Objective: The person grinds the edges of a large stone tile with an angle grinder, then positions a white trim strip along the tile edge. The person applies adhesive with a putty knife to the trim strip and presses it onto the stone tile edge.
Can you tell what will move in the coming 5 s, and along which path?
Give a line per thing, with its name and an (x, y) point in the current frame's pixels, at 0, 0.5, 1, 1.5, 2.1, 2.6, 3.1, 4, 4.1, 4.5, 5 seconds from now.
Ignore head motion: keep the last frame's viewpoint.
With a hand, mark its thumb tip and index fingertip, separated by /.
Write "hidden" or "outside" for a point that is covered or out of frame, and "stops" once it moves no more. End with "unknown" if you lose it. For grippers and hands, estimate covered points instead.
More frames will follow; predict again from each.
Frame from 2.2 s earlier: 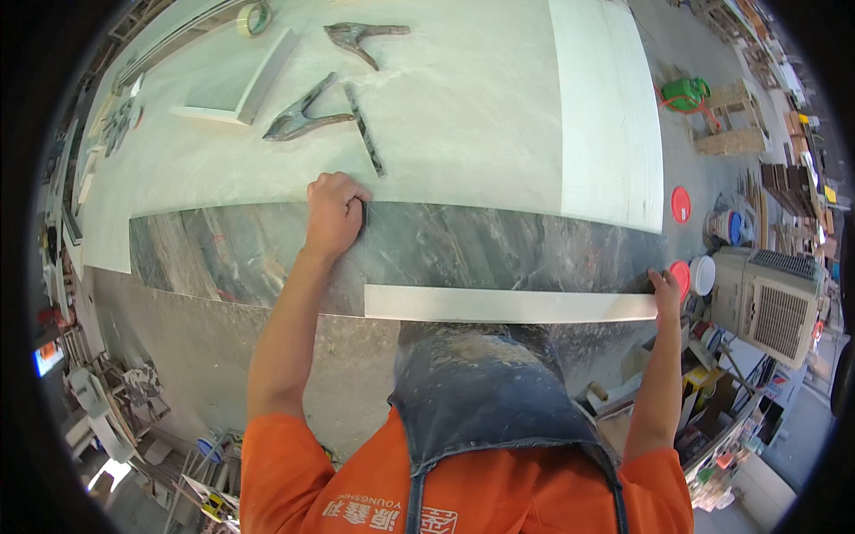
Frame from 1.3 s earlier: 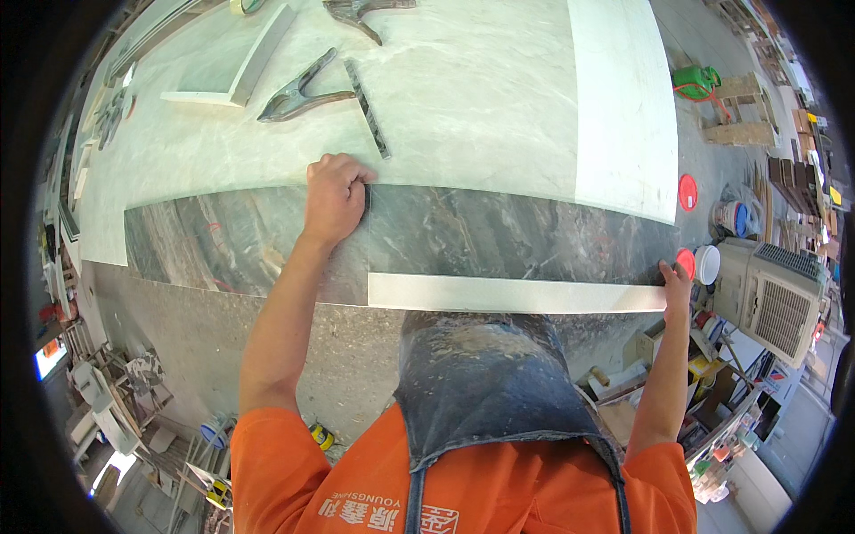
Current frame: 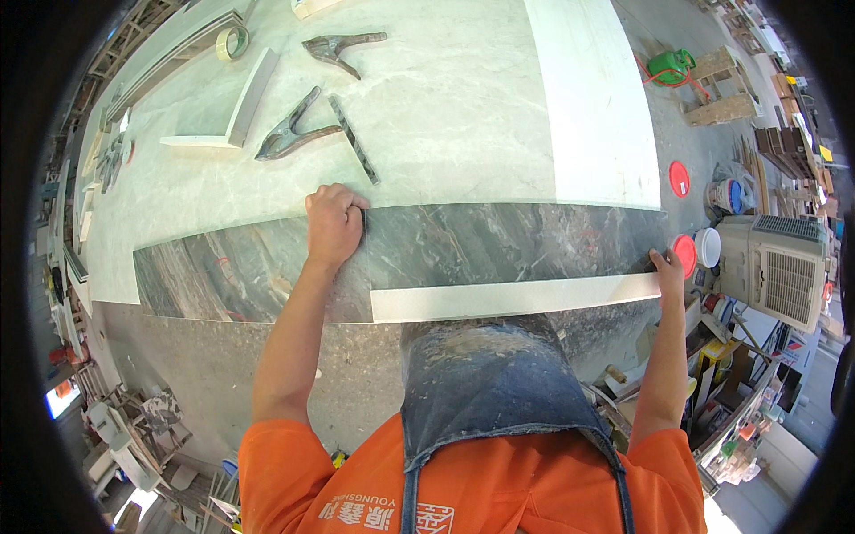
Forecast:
dark marble tile with white trim: (524, 255) (525, 256) (524, 255) (524, 254) (521, 260) (523, 257) (532, 246) (532, 225) (534, 223) (539, 225) (537, 230)
left hand: (351, 208)/(363, 207) (352, 208)/(362, 208) (351, 207)/(361, 208) (352, 206)/(362, 207) (354, 216)/(371, 197) (348, 213)/(362, 198) (344, 204)/(355, 194) (210, 296)/(232, 299) (207, 297)/(229, 286) stops
right hand: (650, 250)/(662, 247) (653, 252)/(659, 248) (652, 253)/(656, 249) (651, 252)/(657, 249) (650, 254)/(665, 250) (644, 254)/(659, 252) (623, 279)/(617, 278) (646, 274)/(636, 269) (643, 272)/(638, 269) (646, 273)/(636, 269) (643, 279)/(635, 275)

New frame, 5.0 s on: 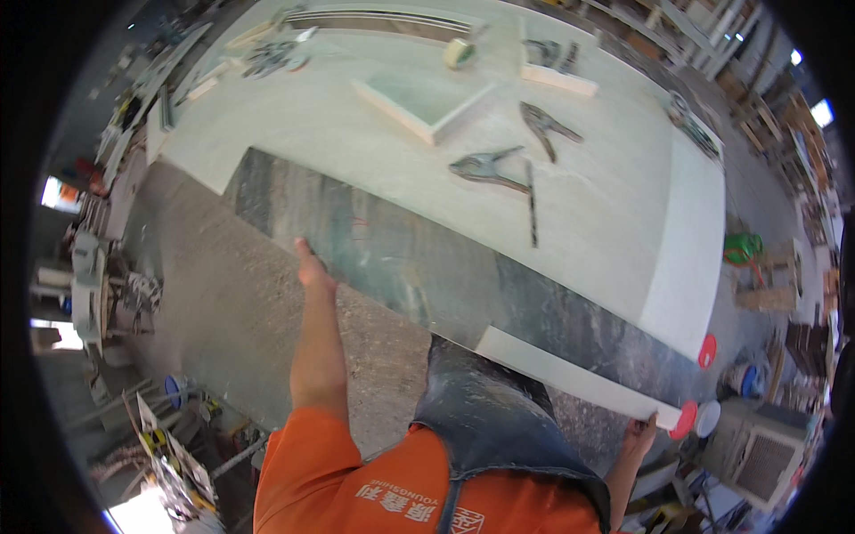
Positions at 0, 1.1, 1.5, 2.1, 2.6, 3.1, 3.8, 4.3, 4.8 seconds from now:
dark marble tile with white trim: (588, 344) (588, 351) (586, 351) (605, 358) (604, 344) (586, 337) (638, 364) stops
left hand: (300, 237)/(317, 244) (290, 234)/(303, 236) (298, 240)/(293, 255) (508, 258)/(512, 258) (490, 250)/(494, 253) (464, 230)/(468, 223) (635, 320)/(635, 307) (722, 245)/(722, 234) (721, 158)/(717, 148)
right hand: (656, 414)/(650, 409) (652, 411)/(646, 406) (647, 410)/(641, 405) (637, 402)/(630, 397) (628, 404)/(620, 399) (651, 439)/(641, 437) (698, 410)/(694, 407) (744, 345)/(741, 345) (749, 227)/(747, 227)

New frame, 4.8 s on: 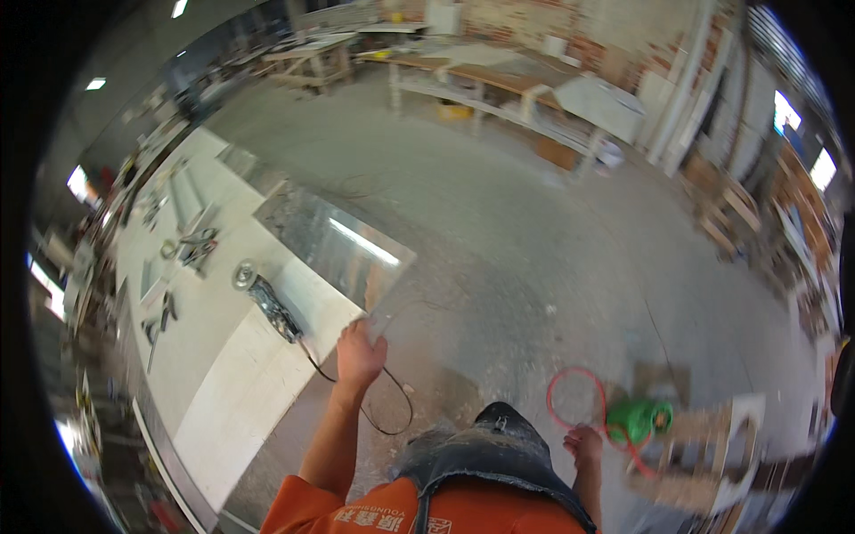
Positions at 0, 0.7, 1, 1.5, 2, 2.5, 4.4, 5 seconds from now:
dark marble tile with white trim: (331, 240) (331, 240) (331, 240) (308, 234) (310, 239) (313, 251) (336, 237) (336, 238)
left hand: (378, 334)/(372, 317) (369, 238)/(333, 240) (345, 246)/(317, 245) (346, 249)/(332, 251) (330, 261)/(316, 267) (408, 351)/(415, 370) (433, 286)/(435, 300) (453, 309)/(457, 321)
right hand: (579, 423)/(577, 424) (522, 207)/(521, 208) (459, 174)/(458, 176) (366, 151)/(365, 154) (304, 178)/(302, 183) (277, 210)/(275, 214) (301, 195)/(302, 199) (303, 196)/(307, 201)

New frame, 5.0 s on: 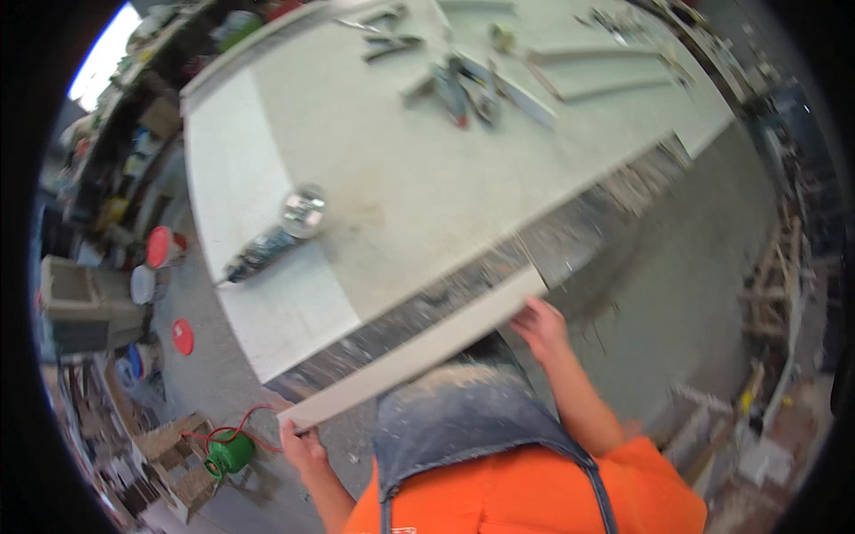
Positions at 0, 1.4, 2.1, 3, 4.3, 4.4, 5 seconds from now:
dark marble tile with white trim: (407, 340) (418, 328) (421, 323) (414, 325) (405, 331) stops
left hand: (284, 420)/(285, 413) (488, 313)/(484, 304) (491, 311)/(489, 302) (492, 241)/(494, 231) (252, 384)/(247, 387) (250, 395)/(248, 399) (258, 401)/(265, 401)
right hand: (529, 295)/(522, 297) (634, 193)/(623, 197) (636, 195)/(624, 199) (542, 315)/(528, 303) (522, 295)/(514, 296) stops

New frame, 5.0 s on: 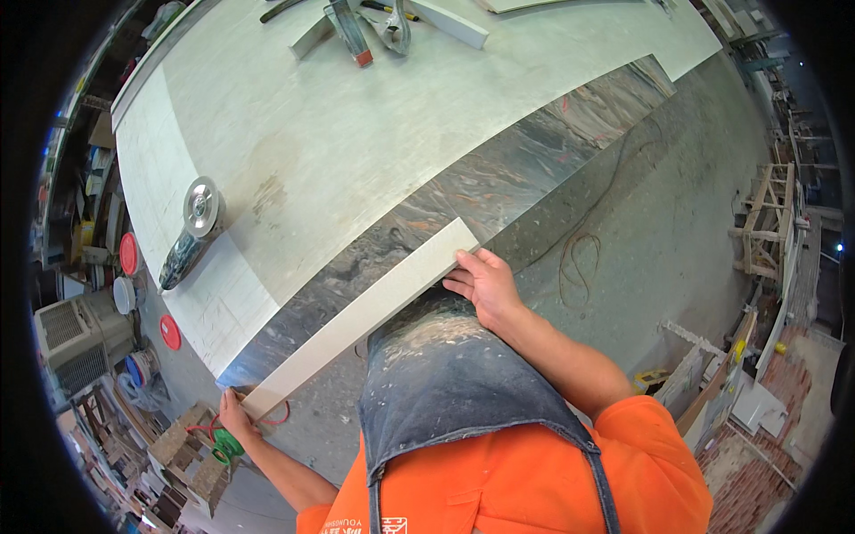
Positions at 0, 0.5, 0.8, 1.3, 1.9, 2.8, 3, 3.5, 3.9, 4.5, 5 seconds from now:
dark marble tile with white trim: (341, 304) (340, 303) (347, 303) (371, 279) (374, 278) (375, 277) (372, 277) (341, 294) (345, 302) stops
left hand: (228, 389)/(235, 388) (214, 377)/(210, 377) (363, 222)/(362, 204) (414, 191)/(415, 178) (414, 190)/(413, 180) (415, 189)/(414, 178) (401, 194)/(397, 177) (233, 403)/(228, 404) (242, 407)/(244, 403) stops
right hand: (460, 252)/(451, 251) (464, 253)/(456, 257) (464, 256)/(453, 260) (453, 252)/(442, 259) (452, 251)/(443, 258) (454, 251)/(444, 257) (463, 257)/(452, 262) (450, 192)/(444, 177) stops

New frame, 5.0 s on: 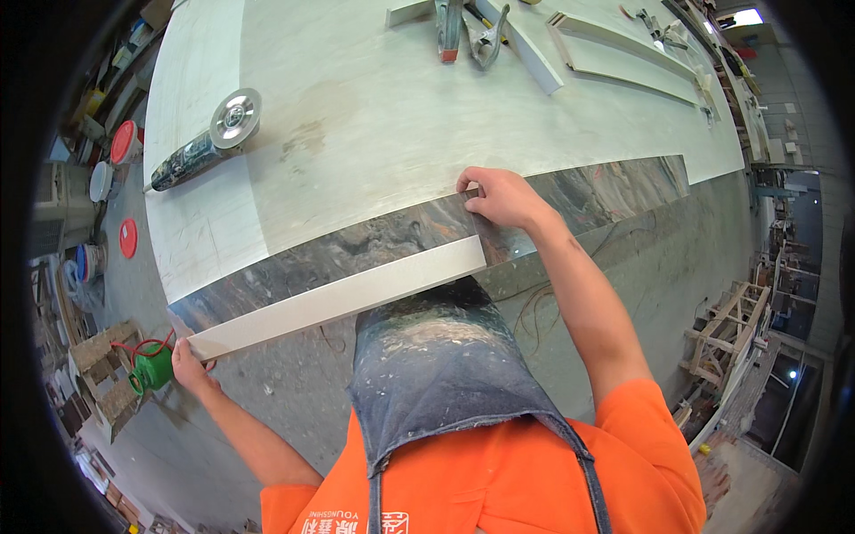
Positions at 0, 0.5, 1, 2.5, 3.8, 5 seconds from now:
dark marble tile with white trim: (329, 272) (320, 274) (313, 265) hidden hidden hidden
left hand: (180, 339)/(181, 336) (183, 337)/(184, 334) (180, 313)/(183, 314) (510, 402)/(522, 391) (669, 420)/(669, 416) (642, 469)/(638, 465)
right hand: (472, 206)/(466, 191) (460, 205)/(453, 192) (477, 188)/(471, 177) (506, 458)/(497, 443) (628, 456)/(625, 455) (631, 465)/(628, 464)

